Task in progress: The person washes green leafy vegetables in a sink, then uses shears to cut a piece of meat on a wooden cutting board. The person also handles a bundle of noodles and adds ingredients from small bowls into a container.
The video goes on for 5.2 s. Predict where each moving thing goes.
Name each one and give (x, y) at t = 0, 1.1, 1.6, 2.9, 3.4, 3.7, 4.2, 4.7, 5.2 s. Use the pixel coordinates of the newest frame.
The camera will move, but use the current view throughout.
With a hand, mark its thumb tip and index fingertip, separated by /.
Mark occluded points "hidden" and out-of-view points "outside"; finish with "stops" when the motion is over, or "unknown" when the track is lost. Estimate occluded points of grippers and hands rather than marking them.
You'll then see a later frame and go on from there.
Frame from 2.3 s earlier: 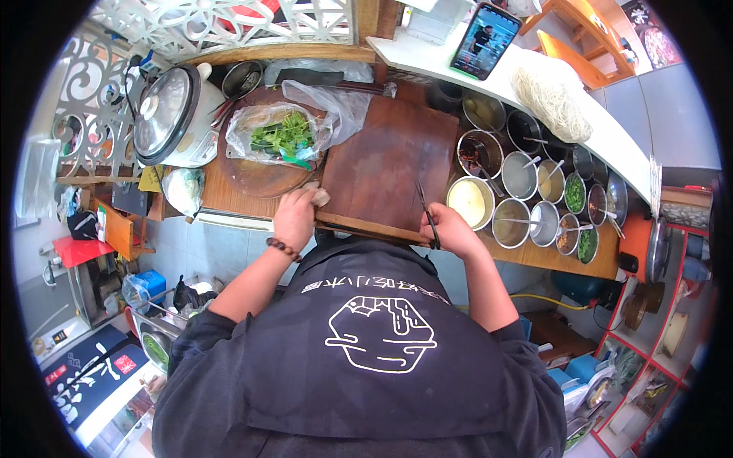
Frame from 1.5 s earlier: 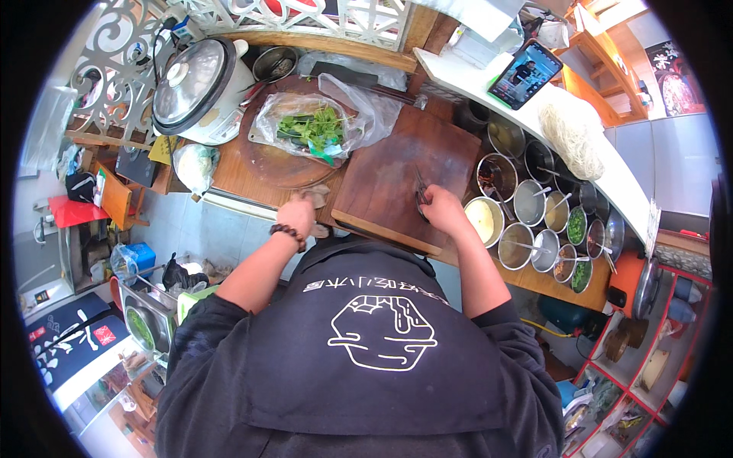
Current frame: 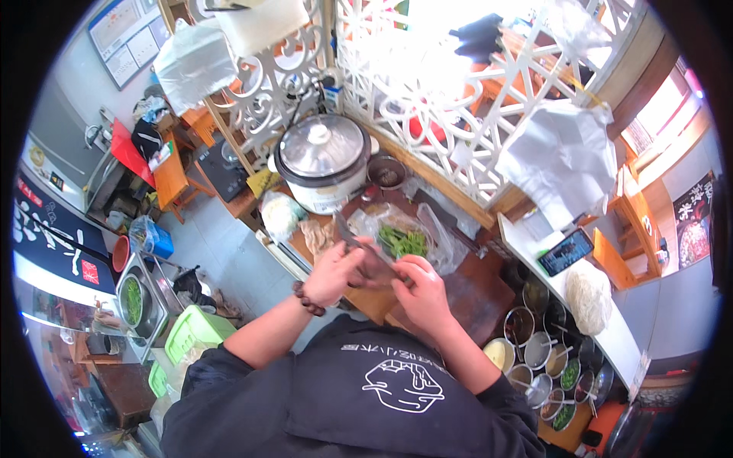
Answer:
bag of pale noodles: (589, 298) (589, 298) (589, 298) (589, 298) (584, 294) (584, 296) (583, 300) (591, 298) (593, 328)
crumpled clear plastic bag: (442, 240) (442, 240) (442, 240) (442, 240) (442, 240) (442, 240) (442, 240) (436, 233) (431, 227)
left hand: (360, 249)/(369, 241) outside (407, 303)/(415, 295) (382, 319)/(386, 305) (375, 316)/(379, 301) (384, 317)/(387, 302) (434, 284)/(439, 272) (439, 257)/(437, 253) (452, 240)/(455, 236)
right hand: (398, 282)/(396, 270) (445, 343)/(443, 340) (462, 357)/(462, 359) (557, 245)/(560, 240) (597, 286)/(599, 281) (600, 282)/(600, 279) (598, 284)/(598, 286) (607, 291)/(608, 289) (607, 327)/(611, 328)

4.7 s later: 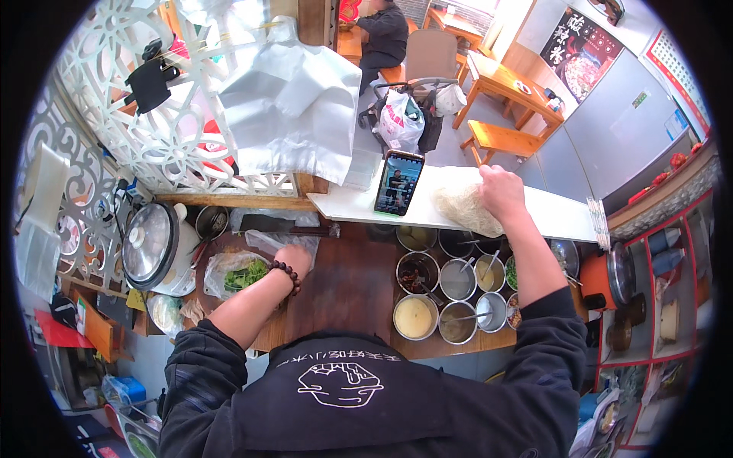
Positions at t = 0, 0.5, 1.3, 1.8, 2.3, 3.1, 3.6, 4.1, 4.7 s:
bag of pale noodles: (470, 203) (466, 252) (332, 269) (338, 259) (337, 253) stops
clear bag of leafy greens: (238, 276) (238, 276) (238, 276) (238, 276) (238, 276) (244, 279) (277, 303) (326, 306) (327, 303)
left hand: (302, 260)/(300, 258) (305, 237)/(307, 230) (297, 229)/(297, 225) (301, 232)/(299, 225) (304, 229)/(301, 224) (206, 266)/(201, 263) (237, 290)/(240, 290) (279, 258)/(278, 259) (288, 244)/(287, 242)
right hand: (487, 182)/(487, 180) (496, 232)/(502, 230) (334, 261)/(332, 259) (326, 261)/(324, 259) (333, 250)/(330, 244) (275, 270)/(278, 267) (332, 275)/(335, 278) (360, 295)/(360, 297) (363, 293)/(361, 294)

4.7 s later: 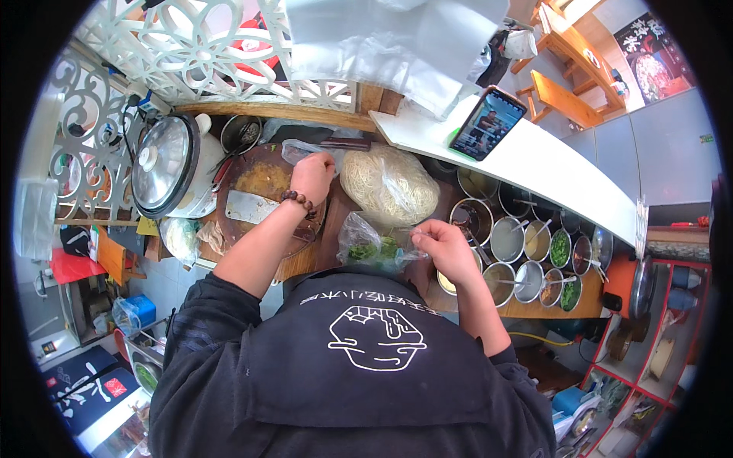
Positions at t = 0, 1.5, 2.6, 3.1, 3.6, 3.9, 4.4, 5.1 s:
clear bag of leafy greens: (376, 246) (378, 246) (383, 258) (385, 263) (384, 268) (361, 265) (387, 268) (373, 282)
left hand: (332, 165)/(330, 162) (270, 143)/(270, 143) (378, 243)/(376, 239) (342, 274)/(349, 269) (314, 244)/(320, 245) (353, 256)/(365, 246) (343, 250)/(352, 241) (370, 274)/(382, 244)
right hand: (415, 238)/(412, 238) (425, 238)/(421, 231) (432, 247)/(429, 230) (439, 250)/(444, 255) (414, 263)/(412, 251) (359, 264)/(359, 234) (424, 267)/(425, 258) (366, 256)/(360, 250)

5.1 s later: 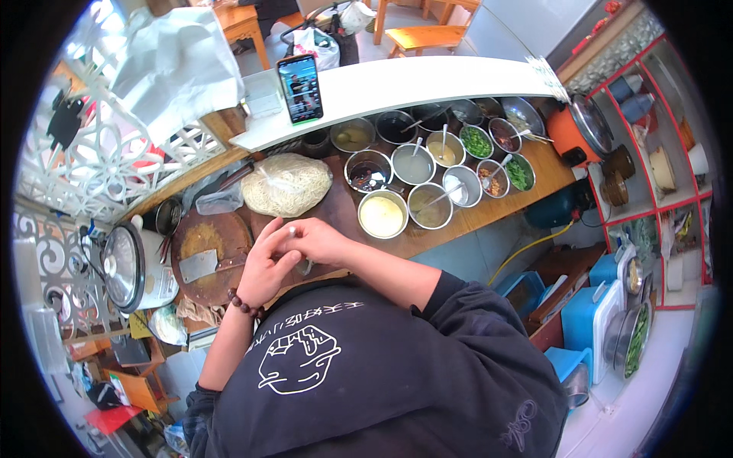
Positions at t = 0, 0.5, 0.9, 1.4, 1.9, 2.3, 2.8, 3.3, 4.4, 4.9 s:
clear bag of leafy greens: (302, 263) (304, 257) (303, 258) (300, 236) (300, 239) (300, 241) (310, 236) (303, 241) stops
left hand: (292, 256)/(288, 227) (286, 248)/(291, 241) (291, 249)/(291, 233) (273, 256)/(275, 255) (288, 264)/(290, 259) (289, 253)/(283, 262) (305, 275)/(280, 254) (297, 323)/(308, 326) (379, 244)/(379, 244) (334, 231)/(331, 229)
right hand: (280, 244)/(276, 243) (302, 248)/(303, 249) (302, 244)/(302, 241) (343, 195)/(342, 199) (319, 226)/(311, 225) (316, 221)/(315, 221) (351, 226)/(325, 197) (362, 238)/(361, 234) (376, 245)/(357, 235) (379, 245)/(360, 232)

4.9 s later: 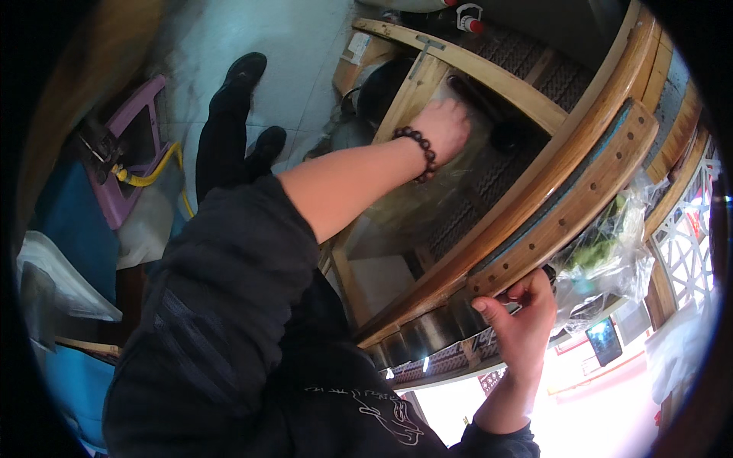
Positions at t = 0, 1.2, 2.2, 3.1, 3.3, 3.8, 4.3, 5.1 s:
small wire-handled mesh strainer: hidden (336, 289) (488, 417) (500, 409) (475, 377) (461, 348) (465, 337) (471, 320)
black sauce spoon: hidden hidden (491, 369) (491, 369) (491, 369) (493, 355) (489, 350) (498, 340)
left hand: (455, 136)/(457, 128) (285, 330)/(309, 316) (482, 414)/(505, 401) (599, 353)/(569, 358) (606, 290)/(613, 257) (472, 330)/(484, 322) (483, 327)/(487, 320) (493, 323)/(493, 319)
right hand: (471, 303)/(515, 299) (432, 352)/(421, 337) (471, 417)/(470, 414) (474, 415)/(475, 406) (453, 388)/(453, 381) (444, 357)/(446, 351) (460, 325)/(464, 321) (452, 335)/(455, 326)

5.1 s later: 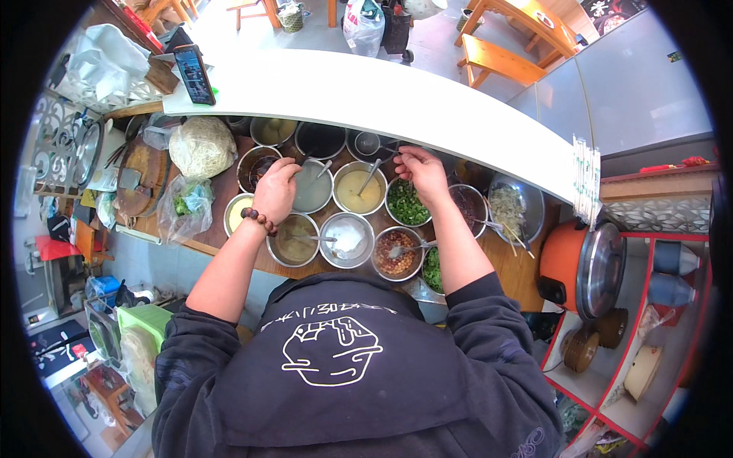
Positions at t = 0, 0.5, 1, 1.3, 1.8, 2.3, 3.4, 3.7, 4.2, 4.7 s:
black sauce spoon: (304, 160) (306, 158) (303, 165) (303, 165) (303, 165) (303, 165) (347, 141) (349, 150) (330, 160) (303, 165)
left hand: (291, 177)/(298, 169) (291, 177)/(298, 169) (347, 178)/(355, 167) (395, 176)/(399, 162) (407, 176)/(403, 174) (404, 175)/(402, 175) (343, 156)/(345, 151) (340, 156)/(341, 153) (352, 163)/(349, 158) (344, 179)/(344, 168)
right hand: (404, 155)/(399, 150) (392, 166)/(388, 161) (409, 151)/(404, 148) (407, 156)/(408, 150) (408, 155)/(407, 151) (409, 156)/(407, 152) (395, 160)/(389, 156) (407, 158)/(400, 154) (393, 153)/(395, 146) (403, 158)/(398, 152)

